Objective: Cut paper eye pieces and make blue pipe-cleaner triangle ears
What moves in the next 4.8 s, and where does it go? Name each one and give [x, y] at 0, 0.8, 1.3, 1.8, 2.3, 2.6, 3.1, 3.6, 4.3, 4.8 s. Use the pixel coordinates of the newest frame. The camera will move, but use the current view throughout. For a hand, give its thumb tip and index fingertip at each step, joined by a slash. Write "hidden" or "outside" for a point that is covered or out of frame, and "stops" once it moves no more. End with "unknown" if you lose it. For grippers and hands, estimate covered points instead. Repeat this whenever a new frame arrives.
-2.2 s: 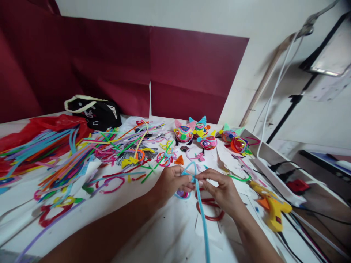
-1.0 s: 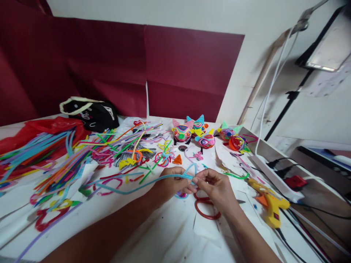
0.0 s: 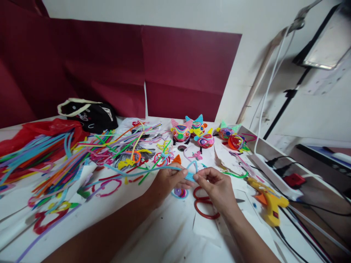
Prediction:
light blue pipe-cleaner triangle: [191, 173] [190, 173] [189, 174] [191, 176] [192, 179] [193, 180] [193, 181] [193, 182] [191, 183] [194, 178]
left hand: [191, 171]/[187, 174] [186, 168]/[189, 174] [185, 168]/[186, 173] [187, 170]/[186, 177] [189, 173]/[188, 179] [190, 174]/[188, 179] [191, 175]/[188, 180] [189, 172]/[190, 181] [191, 176]/[190, 185] [189, 174]/[189, 180]
right hand: [195, 175]/[197, 177] [195, 175]/[199, 172] [194, 178]/[197, 171] [190, 183]/[193, 179] [191, 179]/[193, 184] [192, 179]/[193, 185] [191, 179]/[192, 186] [191, 181]/[191, 186] [190, 185]/[191, 192] [191, 182]/[190, 184]

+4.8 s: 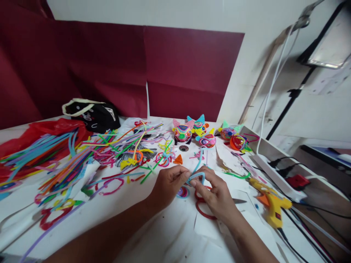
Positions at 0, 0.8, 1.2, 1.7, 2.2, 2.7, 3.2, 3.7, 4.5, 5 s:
light blue pipe-cleaner triangle: [195, 178] [193, 171] [193, 171] [193, 172] [192, 170] [193, 170] [191, 170] [191, 171] [186, 172] [186, 174]
left hand: [190, 174]/[191, 179] [187, 173]/[190, 170] [187, 173]/[189, 173] [189, 173]/[190, 179] [192, 178]/[191, 174] [190, 174]/[190, 173] [188, 173]/[187, 173] [191, 175]/[189, 174] [192, 177]/[191, 178] [189, 178]/[188, 183]
right hand: [192, 181]/[192, 184] [193, 176]/[192, 179] [194, 176]/[194, 175] [196, 176]/[198, 167] [195, 175]/[196, 167] [196, 175]/[196, 166] [200, 174]/[198, 171] [199, 172]/[199, 179] [196, 174]/[194, 181] [196, 178]/[194, 184]

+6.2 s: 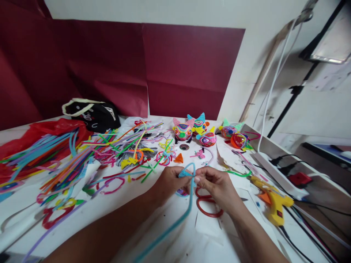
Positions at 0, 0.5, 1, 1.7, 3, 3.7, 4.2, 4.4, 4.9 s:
light blue pipe-cleaner triangle: [188, 173] [188, 174] [189, 175] [190, 174] [193, 180] [193, 182] [192, 187] [193, 183] [195, 178]
left hand: [195, 178]/[193, 184] [191, 182]/[191, 190] [192, 182]/[192, 188] [190, 170]/[188, 174] [194, 173]/[192, 176] [192, 173]/[193, 177] [193, 182]/[191, 183] [193, 177]/[189, 175] [193, 180]/[193, 174]
right hand: [195, 178]/[195, 178] [193, 177]/[196, 181] [194, 176]/[197, 180] [194, 174]/[196, 180] [192, 178]/[194, 181] [193, 180]/[193, 181] [192, 187]/[193, 188] [193, 182]/[194, 185] [195, 178]/[194, 181]

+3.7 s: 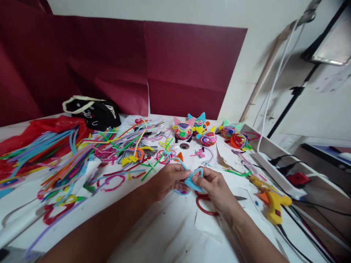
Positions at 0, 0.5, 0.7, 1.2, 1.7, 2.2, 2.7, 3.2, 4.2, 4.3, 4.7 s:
left hand: [192, 171]/[193, 176] [193, 180]/[191, 181] [193, 175]/[189, 174] [194, 178]/[194, 172] [192, 175]/[192, 173] [191, 174]/[191, 173] [191, 173]/[190, 170] [193, 175]/[190, 171] stops
right hand: [193, 178]/[193, 180] [193, 185]/[193, 186] [193, 180]/[194, 183] [195, 176]/[194, 179] [194, 176]/[194, 176] [194, 176]/[196, 173] [197, 174]/[195, 176] [196, 174]/[194, 173] [196, 173]/[196, 180] stops

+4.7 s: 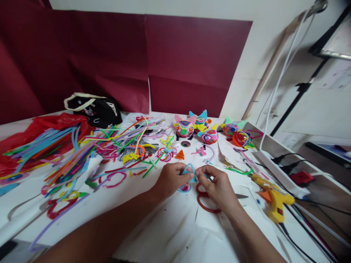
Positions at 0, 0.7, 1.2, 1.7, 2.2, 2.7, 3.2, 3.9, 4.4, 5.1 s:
left hand: [195, 175]/[192, 175] [196, 179]/[194, 180] [197, 180]/[193, 180] [194, 182]/[190, 182] [194, 181]/[192, 181] [192, 169]/[192, 177] [192, 168]/[192, 172] [191, 169]/[192, 170] stops

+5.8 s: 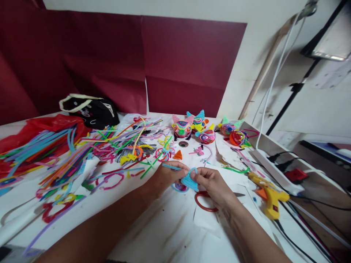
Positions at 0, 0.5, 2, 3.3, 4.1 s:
right hand: [191, 174]/[192, 180] [191, 174]/[192, 178] [193, 174]/[195, 179] [194, 174]/[194, 170] [195, 171]/[196, 177]

